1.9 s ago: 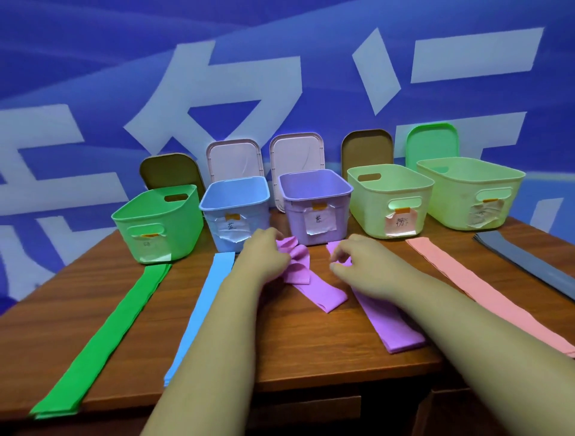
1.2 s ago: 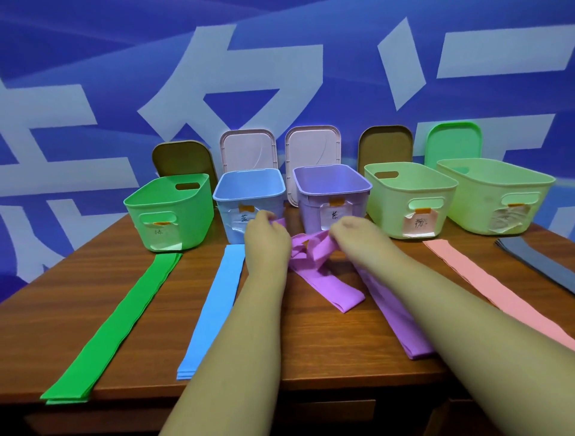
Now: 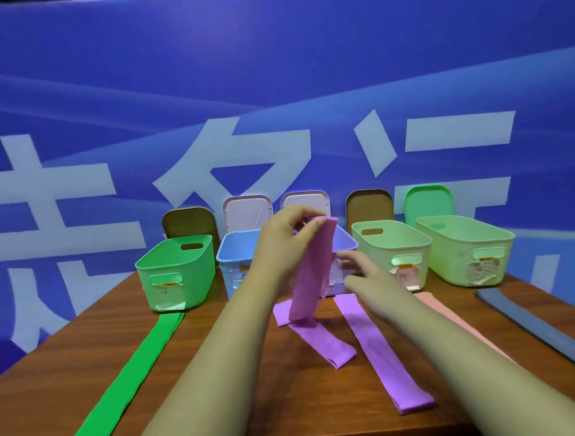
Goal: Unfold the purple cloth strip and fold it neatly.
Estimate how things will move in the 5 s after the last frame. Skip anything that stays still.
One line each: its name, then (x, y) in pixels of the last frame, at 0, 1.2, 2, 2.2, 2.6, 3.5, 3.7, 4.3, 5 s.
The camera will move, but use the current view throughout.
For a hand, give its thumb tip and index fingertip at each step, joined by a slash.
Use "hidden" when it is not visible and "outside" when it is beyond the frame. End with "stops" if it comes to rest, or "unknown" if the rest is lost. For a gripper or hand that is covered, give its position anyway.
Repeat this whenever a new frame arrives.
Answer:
purple cloth strip: (314, 268) (349, 276) (383, 331) (382, 334) (380, 341) (377, 343) (376, 343) (369, 339) (369, 339)
left hand: (321, 219)/(326, 219) (315, 199)/(314, 208) (344, 277)/(347, 276) (343, 279)/(345, 279) (336, 287)/(339, 287) (340, 291)/(334, 291) (339, 291)/(334, 292) (325, 280)/(329, 285) (296, 301)/(297, 300)
right hand: (345, 285)/(332, 257) (369, 292)/(367, 309) (405, 343)/(401, 343) (404, 342)/(403, 347) (403, 346)/(400, 346) (372, 366)/(399, 359) (378, 366)/(397, 360) (365, 364)/(396, 350) (342, 332)/(357, 320)

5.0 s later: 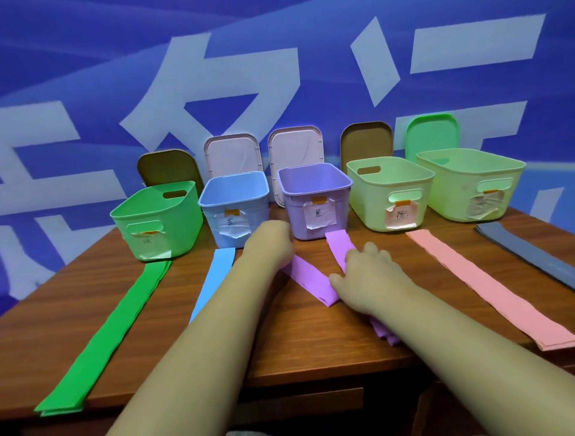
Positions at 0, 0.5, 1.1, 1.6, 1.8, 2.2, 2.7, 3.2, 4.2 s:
purple cloth strip: (301, 272) (301, 272) (301, 272) (301, 272) (306, 281) (292, 278) (298, 251) (400, 239) (492, 153)
left hand: (286, 245)/(288, 244) (328, 244)/(327, 240) (336, 245)/(332, 238) (297, 242)/(300, 235) (284, 252)/(285, 245) (277, 245)/(273, 240) (278, 190)/(286, 183) (299, 158)/(316, 150) (325, 113)/(325, 117)
right hand: (333, 272)/(350, 260) (355, 301)/(381, 277) (362, 305)/(390, 281) (343, 288)/(359, 269) (319, 282)/(336, 271) (317, 290)/(333, 279) (328, 277)/(342, 275) (380, 286)/(380, 280) (405, 262)/(399, 258)

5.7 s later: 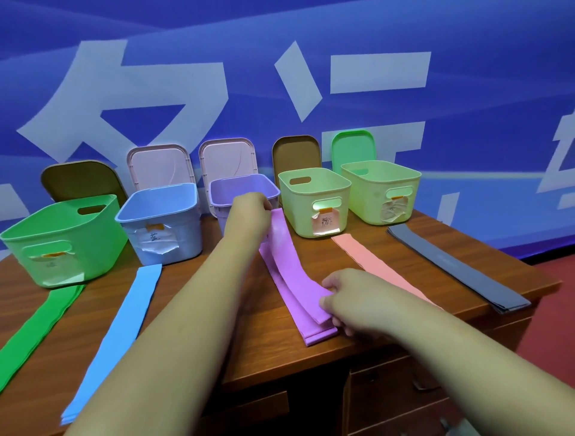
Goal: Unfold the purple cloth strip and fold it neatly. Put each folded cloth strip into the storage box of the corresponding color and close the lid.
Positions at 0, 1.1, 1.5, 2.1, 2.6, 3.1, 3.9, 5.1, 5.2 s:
purple cloth strip: (292, 270) (291, 289) (290, 286) (287, 285) (276, 283) (276, 283) hidden hidden hidden
stack of green cloth strips: (27, 338) (27, 338) (27, 338) (27, 338) (27, 338) (27, 338) outside outside outside
left hand: (256, 214)/(267, 217) (260, 244)/(267, 238) (260, 245)/(267, 241) (259, 246)/(263, 242) (242, 224)/(248, 228) (84, 247)/(88, 257) (52, 292)/(53, 291) (54, 295)/(55, 282) (53, 295)/(57, 282)
right hand: (329, 295)/(319, 285) (313, 310)/(317, 316) (279, 320)/(315, 292) (289, 318)/(314, 295) (269, 285)/(287, 269) (112, 286)/(116, 293) (81, 278)/(99, 286) (71, 282)/(72, 280) (68, 280)/(69, 279)

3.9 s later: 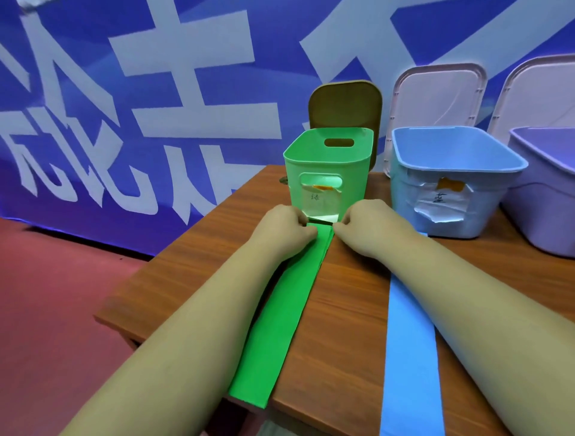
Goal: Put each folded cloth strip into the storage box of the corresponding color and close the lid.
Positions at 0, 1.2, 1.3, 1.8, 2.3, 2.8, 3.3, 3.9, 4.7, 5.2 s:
stack of green cloth strips: (286, 306) (282, 304) (282, 304) (281, 304) (281, 305) (283, 302) (284, 301) (291, 298) (295, 275) (294, 284)
left hand: (312, 227)/(307, 224) (314, 231)/(315, 217) (314, 231)/(318, 218) (314, 228)/(315, 224) (310, 225)/(311, 225) (309, 221)/(312, 215) (306, 221)/(305, 222) (314, 243)/(317, 229) (301, 229)/(303, 225) (285, 227)/(303, 227)
right hand: (339, 222)/(354, 238) (330, 223)/(332, 221) (329, 220)/(330, 219) (333, 221)/(329, 222) (338, 225)/(332, 229) (321, 226)/(325, 228) (321, 220)/(326, 222) (324, 213)/(327, 210) (305, 232)/(307, 227) (308, 227)/(309, 240)

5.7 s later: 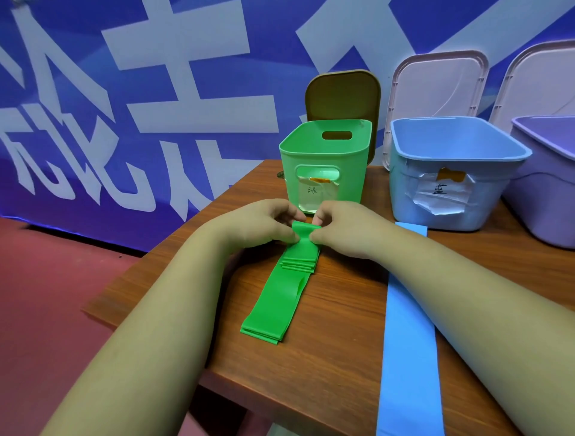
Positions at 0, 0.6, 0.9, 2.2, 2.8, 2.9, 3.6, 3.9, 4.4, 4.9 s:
stack of green cloth strips: (289, 278) (303, 246) (298, 243) (295, 249) stops
stack of blue cloth strips: (411, 328) (411, 328) (411, 328) (411, 328) (411, 328) (411, 328) (408, 327) (409, 325) (421, 328) (426, 295)
left hand: (296, 238)/(305, 221) (299, 230)/(306, 221) (294, 229)/(299, 218) (302, 220)/(320, 210) (398, 231)/(392, 233) (396, 230)/(397, 230) (391, 231)/(396, 231) (390, 230)/(396, 226) (410, 245)/(418, 227) (400, 236)/(405, 228)
right hand: (313, 234)/(315, 229) (321, 196)/(323, 192) (302, 218)/(302, 209) (417, 242)/(421, 254) (461, 256)/(456, 264) (465, 246)/(461, 261) (441, 236)/(428, 234) (437, 236)/(430, 232) (436, 232)/(436, 228) (440, 220)/(434, 210)

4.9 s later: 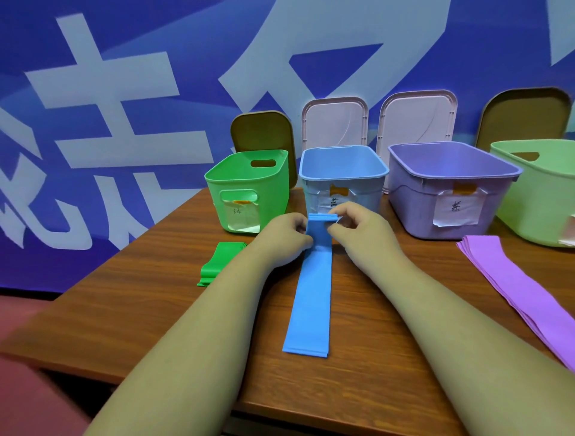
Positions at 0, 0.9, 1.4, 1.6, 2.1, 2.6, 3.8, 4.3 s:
stack of blue cloth strips: (314, 283) (312, 287) (311, 287) (312, 287) (313, 285) (313, 278) (313, 256) (305, 278)
left hand: (309, 242)/(314, 236) (299, 238)/(310, 239) (306, 247)/(314, 238) (305, 247)/(315, 241) (309, 247)/(313, 234) (307, 244)/(310, 236) (306, 251)/(308, 242) (291, 260)/(304, 250)
right hand: (333, 226)/(327, 218) (326, 267)/(321, 261) (331, 241)/(323, 248) (331, 239)/(328, 240) (323, 245)/(324, 246) (322, 237)/(325, 239) (326, 211)/(327, 210) (320, 271)/(316, 263)

